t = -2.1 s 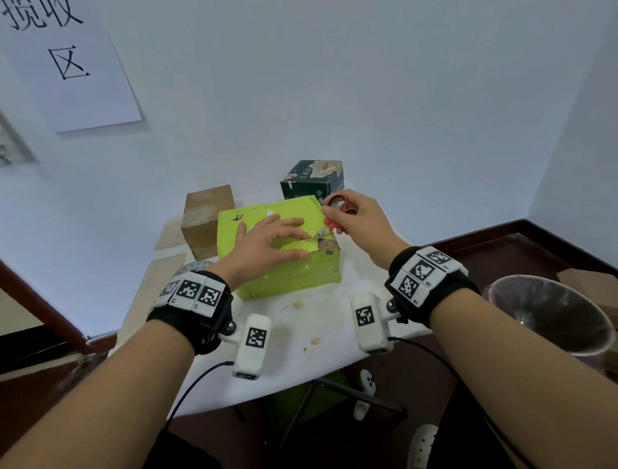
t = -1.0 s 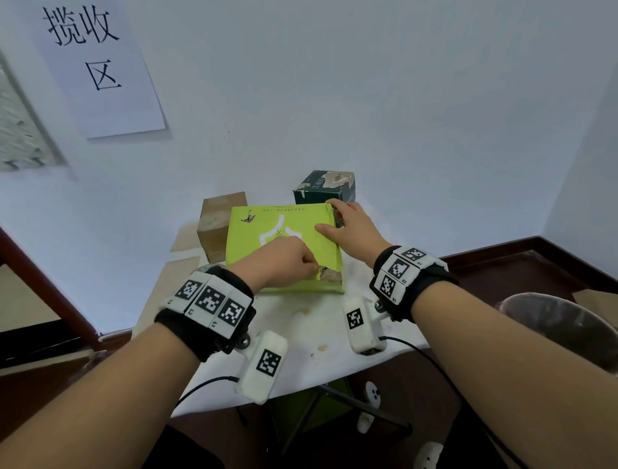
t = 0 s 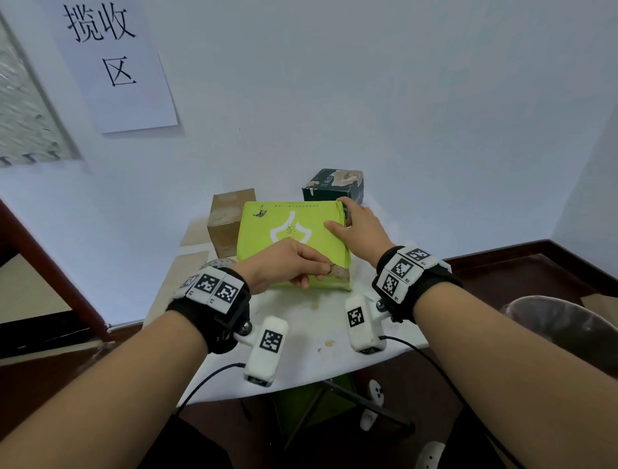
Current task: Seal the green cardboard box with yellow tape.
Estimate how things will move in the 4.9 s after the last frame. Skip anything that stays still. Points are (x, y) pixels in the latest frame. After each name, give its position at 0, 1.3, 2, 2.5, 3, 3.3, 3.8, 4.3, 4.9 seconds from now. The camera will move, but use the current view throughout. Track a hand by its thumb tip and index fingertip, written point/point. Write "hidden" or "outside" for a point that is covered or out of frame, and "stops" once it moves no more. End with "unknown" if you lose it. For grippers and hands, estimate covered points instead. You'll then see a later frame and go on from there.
red-handled scissors: (346, 213) (347, 215) (362, 212) (348, 225) (338, 230) (349, 235) (340, 231) (347, 237) (344, 237)
left hand: (328, 268)/(334, 269) (311, 274)/(319, 257) (314, 255)/(317, 244) (314, 259)/(317, 245) (313, 259)/(317, 246) (313, 258)/(316, 244) (314, 255)/(317, 242) stops
right hand: (324, 219)/(336, 198) (325, 219)/(339, 195) (359, 199)/(362, 188) (340, 212)/(344, 206) (327, 218)/(328, 215) (345, 219)/(346, 217) (337, 215)/(337, 213) (344, 219)/(343, 219) (343, 220)/(341, 219)

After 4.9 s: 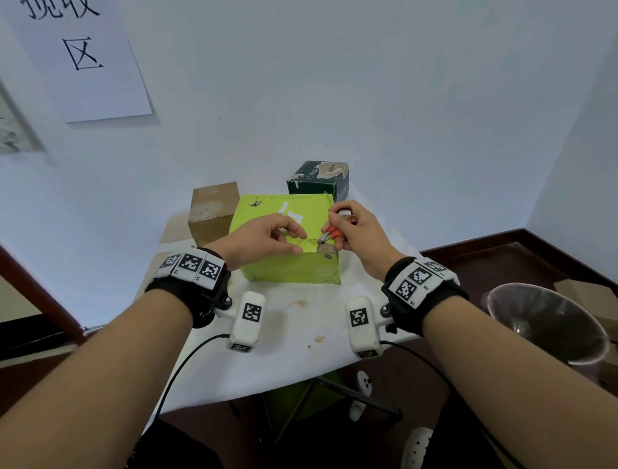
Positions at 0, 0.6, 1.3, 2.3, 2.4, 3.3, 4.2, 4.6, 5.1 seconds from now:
red-handled scissors: (333, 231) (363, 215) (371, 259) stops
roll of yellow tape: hidden hidden hidden hidden hidden (210, 291) (291, 162) (309, 155) (314, 148)
left hand: (302, 248)/(305, 236) (307, 249)/(307, 240) (318, 247)/(316, 244) (298, 232)/(298, 216) (296, 232)/(296, 216) (237, 273)/(210, 266) (276, 193)/(271, 189) (297, 178)/(292, 179) (307, 176)/(300, 177)
right hand: (331, 214)/(329, 213) (365, 201)/(366, 199) (337, 216)/(339, 216) (311, 224)/(314, 224) (311, 234)/(318, 225) (337, 200)/(341, 201) (308, 127)/(296, 130) (319, 140)/(316, 124) (342, 126)/(326, 146)

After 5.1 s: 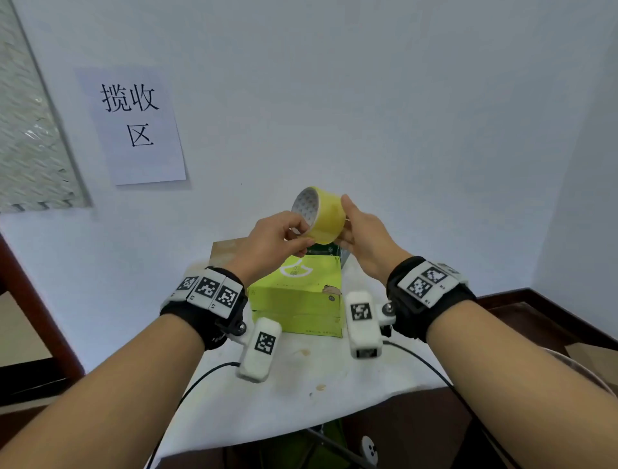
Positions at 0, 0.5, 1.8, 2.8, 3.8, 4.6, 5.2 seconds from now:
roll of yellow tape: (318, 216) (325, 247) (325, 246) (345, 237) (360, 283) (373, 287) (367, 296)
left hand: (312, 238)/(306, 238) (309, 227)/(320, 217) (306, 245)/(318, 251) (337, 211)/(336, 214) (274, 260)/(274, 255) (298, 252)/(307, 241) (354, 267)/(357, 261)
right hand: (340, 200)/(328, 214) (324, 227)/(323, 234) (334, 233)/(346, 237) (341, 200)/(339, 222) (354, 257)/(347, 264) (363, 260)/(358, 264) (356, 257)/(355, 271)

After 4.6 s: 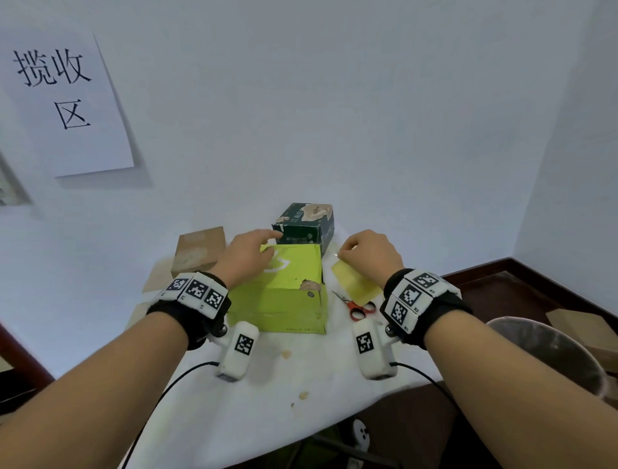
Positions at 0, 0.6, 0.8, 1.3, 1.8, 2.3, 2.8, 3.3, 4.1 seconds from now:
roll of yellow tape: (356, 278) (348, 290) (336, 300) (321, 326) (313, 324) (299, 327) stops
left hand: (271, 245)/(281, 231) (333, 261)/(337, 254) (327, 270)/(325, 270) (317, 288)/(315, 291) (306, 264)/(302, 269) (306, 266)/(304, 270) (310, 268)/(309, 272) (311, 273)/(309, 273) (285, 277)/(305, 279)
right hand: (345, 249)/(339, 254) (335, 249)/(336, 264) (316, 267)/(330, 248) (304, 309)/(297, 327) (299, 298)/(291, 319) (294, 312)/(279, 321) (294, 312)/(280, 322) (293, 315)/(279, 328) (292, 311)/(280, 322)

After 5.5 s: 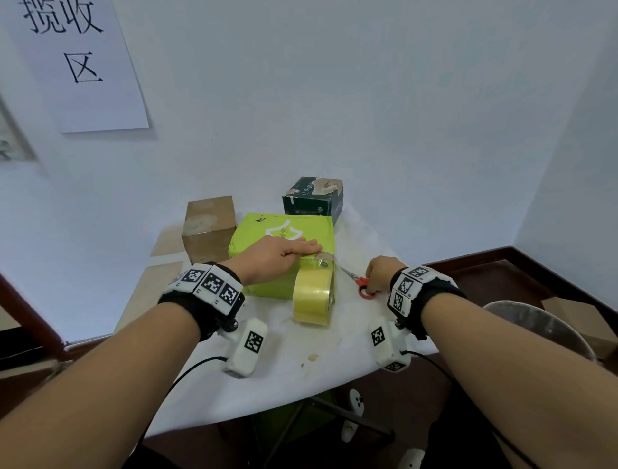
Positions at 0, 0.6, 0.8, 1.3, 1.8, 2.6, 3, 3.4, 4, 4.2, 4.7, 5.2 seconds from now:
lime green cardboard box: (282, 253) (282, 253) (282, 253) (278, 253) (280, 251) (290, 241) stops
red-handled scissors: (358, 280) (339, 231) (333, 231) (320, 215) (313, 213) (315, 223) stops
roll of yellow tape: (314, 295) (314, 295) (314, 295) (314, 295) (314, 295) (291, 287) (289, 290) (288, 289) (290, 287) (289, 286) (285, 288) (292, 299)
left hand: (290, 252)/(319, 246) (289, 255)/(318, 248) (288, 255)/(318, 247) (298, 248)/(319, 249) (297, 256)/(303, 244) (285, 237)/(286, 258) (304, 255)/(301, 264) (305, 255)/(300, 263) (305, 256)/(291, 247) (303, 249)/(295, 262) (303, 261)/(301, 270) (307, 270)/(307, 274)
right hand: (366, 287)/(371, 278) (334, 234)/(336, 229) (330, 241)/(333, 234) (321, 228)/(319, 219) (316, 224)/(310, 213) (315, 233)/(310, 231) stops

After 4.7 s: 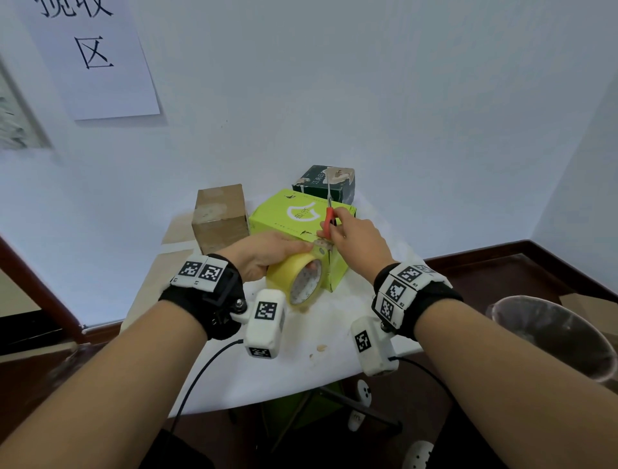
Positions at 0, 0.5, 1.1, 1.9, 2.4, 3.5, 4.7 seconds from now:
red-handled scissors: (329, 212) (330, 212) (358, 253) (341, 259) (338, 261) (381, 271) (356, 287)
roll of yellow tape: (295, 278) (303, 290) (306, 292) (304, 292) (305, 292) (255, 280) (255, 280)
left hand: (314, 251)/(311, 261) (317, 261)/(318, 264) (316, 261)/(315, 264) (314, 260)/(317, 265) (315, 259)/(319, 263) (283, 253)/(279, 257) (277, 260)/(273, 260)
right hand: (328, 223)/(327, 223) (328, 222)/(324, 219) (340, 254)/(354, 266) (327, 267)/(340, 279) (323, 270)/(339, 276) (371, 277)/(390, 276) (303, 253)/(302, 221)

